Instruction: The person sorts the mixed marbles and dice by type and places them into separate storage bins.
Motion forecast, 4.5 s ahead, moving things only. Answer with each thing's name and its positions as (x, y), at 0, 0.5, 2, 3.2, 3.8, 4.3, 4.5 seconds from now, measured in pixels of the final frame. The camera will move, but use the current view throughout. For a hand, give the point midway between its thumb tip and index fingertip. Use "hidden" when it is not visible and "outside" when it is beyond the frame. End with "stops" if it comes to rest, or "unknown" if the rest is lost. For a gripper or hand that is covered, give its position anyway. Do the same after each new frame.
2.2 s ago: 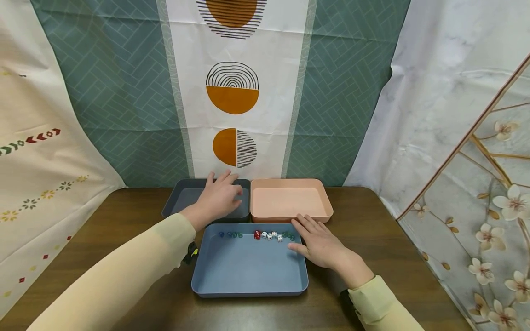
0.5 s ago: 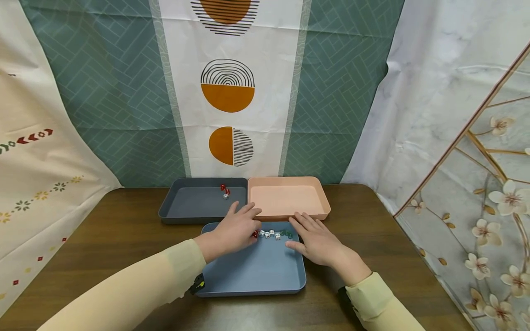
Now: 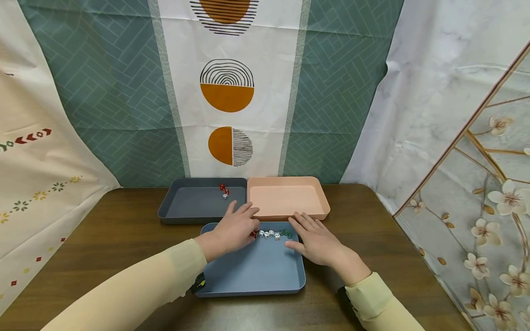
red die: (254, 234) (252, 235) (246, 217) (233, 195) (227, 189) stops
left hand: (252, 237) (249, 236) (243, 219) (228, 198) (223, 193) stops

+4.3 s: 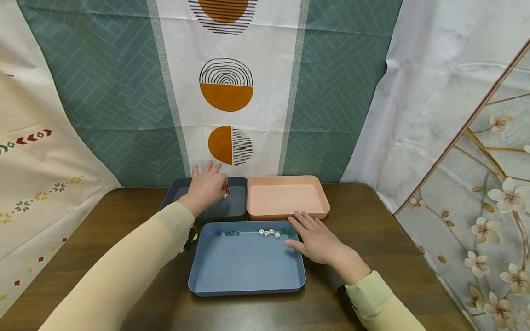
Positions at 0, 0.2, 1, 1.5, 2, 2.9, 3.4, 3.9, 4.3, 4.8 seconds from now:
red die: (224, 188) (223, 188) (224, 189) (223, 205) stops
left hand: (220, 191) (219, 191) (219, 191) (221, 191) (228, 194) (247, 210) (256, 221) (260, 230) (262, 233) (259, 235)

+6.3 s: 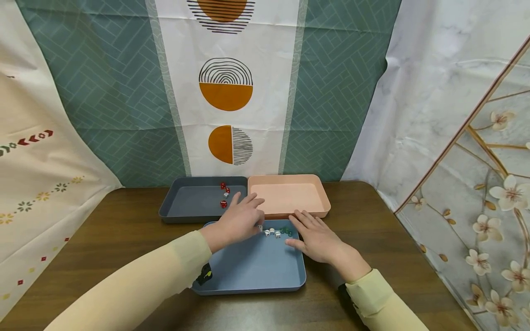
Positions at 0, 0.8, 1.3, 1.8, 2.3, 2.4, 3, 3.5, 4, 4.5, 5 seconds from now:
white die: (260, 228) (248, 208) (242, 201) (236, 195) (227, 188) (227, 187) (228, 183) (228, 183) (233, 205) stops
left hand: (257, 232) (246, 213) (239, 204) (232, 198) (223, 191) (222, 190) (224, 185) (225, 185) (225, 185) (233, 191) (243, 201)

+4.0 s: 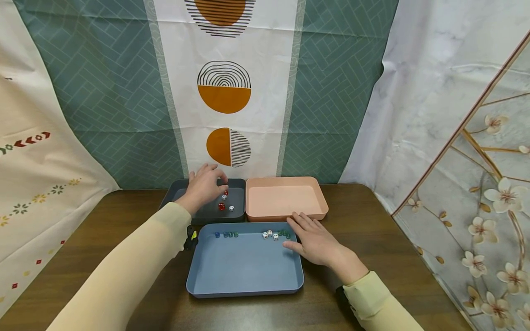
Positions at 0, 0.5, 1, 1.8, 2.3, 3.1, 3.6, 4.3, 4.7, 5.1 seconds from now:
left hand: (223, 187) (231, 193) (241, 203) (256, 220) (260, 229) (264, 235) stops

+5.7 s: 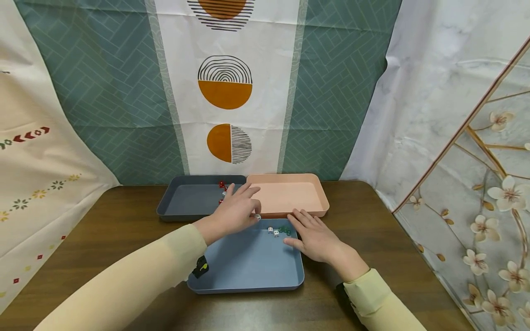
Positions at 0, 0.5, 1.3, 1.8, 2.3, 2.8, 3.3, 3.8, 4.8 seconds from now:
white die: (258, 217) (247, 203) (235, 186) (225, 178) (226, 177) (227, 176) (227, 198) stops
left hand: (254, 221) (243, 207) (232, 188) (223, 181) (222, 179) (223, 179) (223, 179) (223, 184) (247, 208)

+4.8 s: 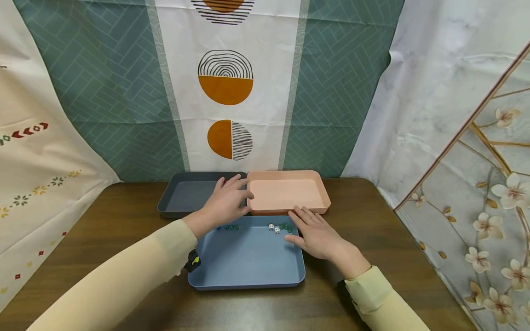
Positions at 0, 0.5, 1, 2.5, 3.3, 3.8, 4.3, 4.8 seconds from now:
white die: (271, 226) (271, 226) (271, 226) (270, 229) (270, 229) (265, 220) (249, 203) (239, 193)
left hand: (248, 205) (261, 218) (268, 225) (266, 233) (267, 231) (261, 223) (248, 209) (236, 197)

